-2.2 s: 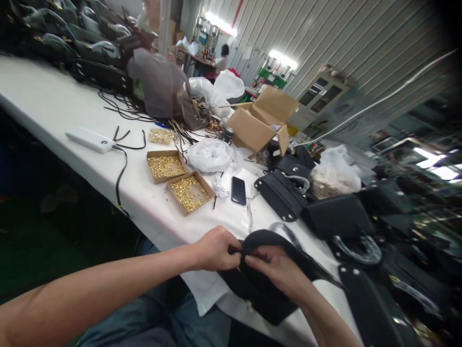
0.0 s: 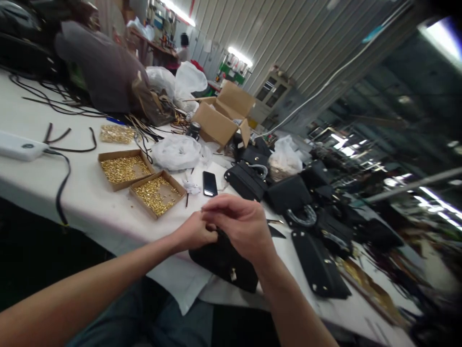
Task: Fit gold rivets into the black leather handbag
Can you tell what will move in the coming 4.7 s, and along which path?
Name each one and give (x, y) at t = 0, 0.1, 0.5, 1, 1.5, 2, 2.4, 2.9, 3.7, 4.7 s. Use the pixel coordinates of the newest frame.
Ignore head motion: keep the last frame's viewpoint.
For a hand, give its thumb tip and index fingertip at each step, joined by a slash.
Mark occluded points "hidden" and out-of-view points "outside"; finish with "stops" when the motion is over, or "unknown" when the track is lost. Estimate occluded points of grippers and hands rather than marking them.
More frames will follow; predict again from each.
right hand: (203, 214)/(203, 210) (223, 232)/(223, 232) (234, 237)/(231, 234) (226, 236)/(222, 238) (223, 239)/(220, 242) (221, 238)/(218, 241) (219, 239)/(222, 234) (217, 241)/(220, 233) (216, 244)/(220, 236) (222, 249)/(218, 244)

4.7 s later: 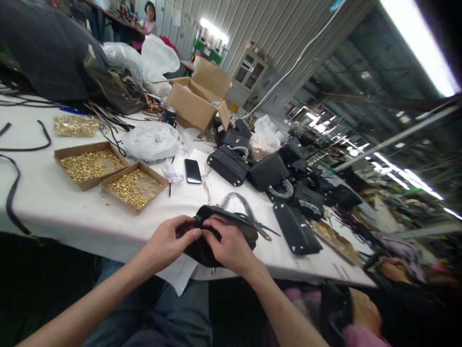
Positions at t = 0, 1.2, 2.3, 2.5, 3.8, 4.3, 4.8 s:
black leather handbag: (218, 236) (235, 243) (225, 245) (227, 245) (256, 287) (262, 333) outside
left hand: (202, 230)/(202, 226) (211, 255)/(204, 228) (223, 219)/(230, 206) (230, 218)/(223, 225) unknown
right hand: (205, 230)/(201, 227) (207, 244)/(200, 230) (254, 245)/(238, 232) (255, 246)/(244, 244) (257, 247)/(253, 251) (232, 279)/(218, 282) (165, 326)/(153, 323)

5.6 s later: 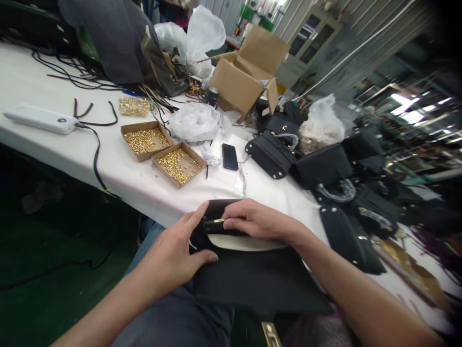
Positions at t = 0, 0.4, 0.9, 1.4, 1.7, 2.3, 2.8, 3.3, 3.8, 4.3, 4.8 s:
black leather handbag: (245, 265) (250, 240) (249, 240) (251, 241) (251, 244) (266, 234) (265, 230) (270, 230) (266, 221) (269, 218) (270, 216)
left hand: (212, 255)/(207, 206) (213, 226)/(208, 198) (215, 222)/(208, 197) (214, 224)/(209, 198) (215, 229)/(208, 200) (229, 223)/(224, 194) (226, 217)/(225, 194) (235, 209)/(229, 187) (243, 192)/(239, 195) (245, 185)/(241, 190) (245, 187)/(242, 186)
right hand: (227, 227)/(228, 233) (236, 215)/(228, 211) (238, 211)/(231, 208) (234, 215)/(227, 210) (230, 219)/(222, 211) (236, 205)/(229, 199) (237, 204)/(231, 201) (243, 201)/(238, 199) (245, 189)/(241, 188) (256, 191)/(253, 183) (255, 187)/(250, 182)

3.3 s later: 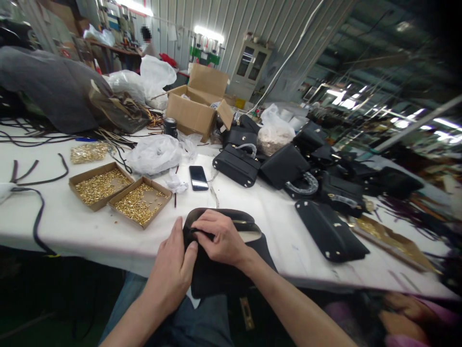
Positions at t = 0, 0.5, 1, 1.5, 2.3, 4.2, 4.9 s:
black leather handbag: (227, 256) (227, 246) (230, 240) (231, 237) (234, 247) (221, 248) (227, 253)
small gold rivet: hidden hidden hidden hidden hidden (136, 215) (191, 175)
left hand: (191, 242)/(184, 218) (198, 220)/(198, 223) (200, 211)/(200, 216) (201, 213)/(202, 211) (204, 219)/(204, 202) (203, 231)/(207, 225) (190, 224)/(195, 223)
right hand: (196, 232)/(189, 232) (201, 216)/(196, 216) (213, 215)/(208, 206) (211, 210)/(205, 206) (209, 217)/(208, 221) (139, 215)/(136, 214) (196, 168)/(192, 178)

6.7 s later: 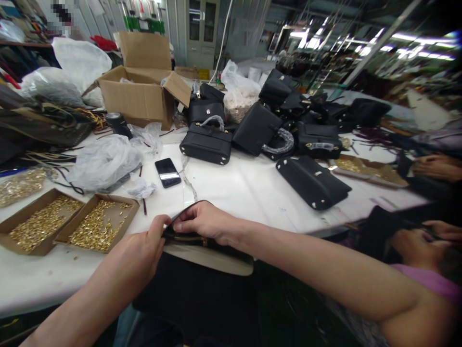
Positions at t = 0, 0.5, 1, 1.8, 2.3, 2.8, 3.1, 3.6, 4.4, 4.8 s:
black leather handbag: (201, 281) (198, 284) (197, 284) (191, 285) (186, 281) (189, 287) (192, 292) (190, 291) (187, 290) (182, 294)
left hand: (159, 237)/(166, 225) (159, 239)/(163, 231) (158, 243)/(163, 236) (155, 245)/(157, 241) (151, 240)/(156, 237) (150, 244)/(156, 238) (154, 239)/(164, 232) (152, 235)/(160, 238) stops
right hand: (172, 231)/(174, 229) (164, 243)/(170, 231) (164, 246)/(169, 232) (160, 247)/(169, 238) (165, 249)/(155, 241) (164, 245)/(158, 245) (162, 238)/(157, 243) (161, 238)/(152, 238) (162, 240)/(158, 232) (161, 235)/(151, 229)

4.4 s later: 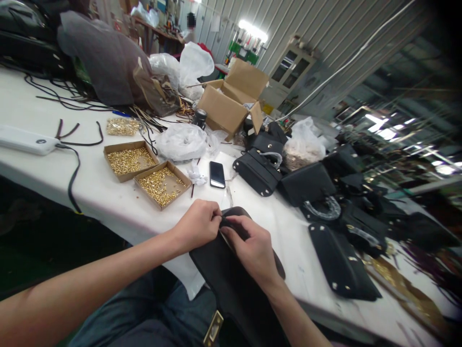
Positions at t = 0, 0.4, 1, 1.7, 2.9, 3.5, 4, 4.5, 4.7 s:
black leather handbag: (238, 276) (234, 276) (239, 271) (243, 271) (241, 272) (243, 276) (249, 277) (250, 282) (253, 285)
left hand: (219, 217)/(222, 223) (217, 217)/(221, 223) (219, 215)/(222, 221) (222, 215)/(225, 221) (227, 218)/(231, 223) (230, 224)/(232, 223) (235, 228)/(238, 229) (237, 232)/(232, 225) (237, 235)/(234, 230)
right hand: (227, 226)/(225, 220) (229, 223)/(222, 214) (238, 229)/(226, 228) (239, 231)/(230, 223) (241, 226)/(236, 226) (239, 224)/(238, 225) (242, 227)/(242, 230) (240, 232)/(240, 234) (242, 232)/(241, 233)

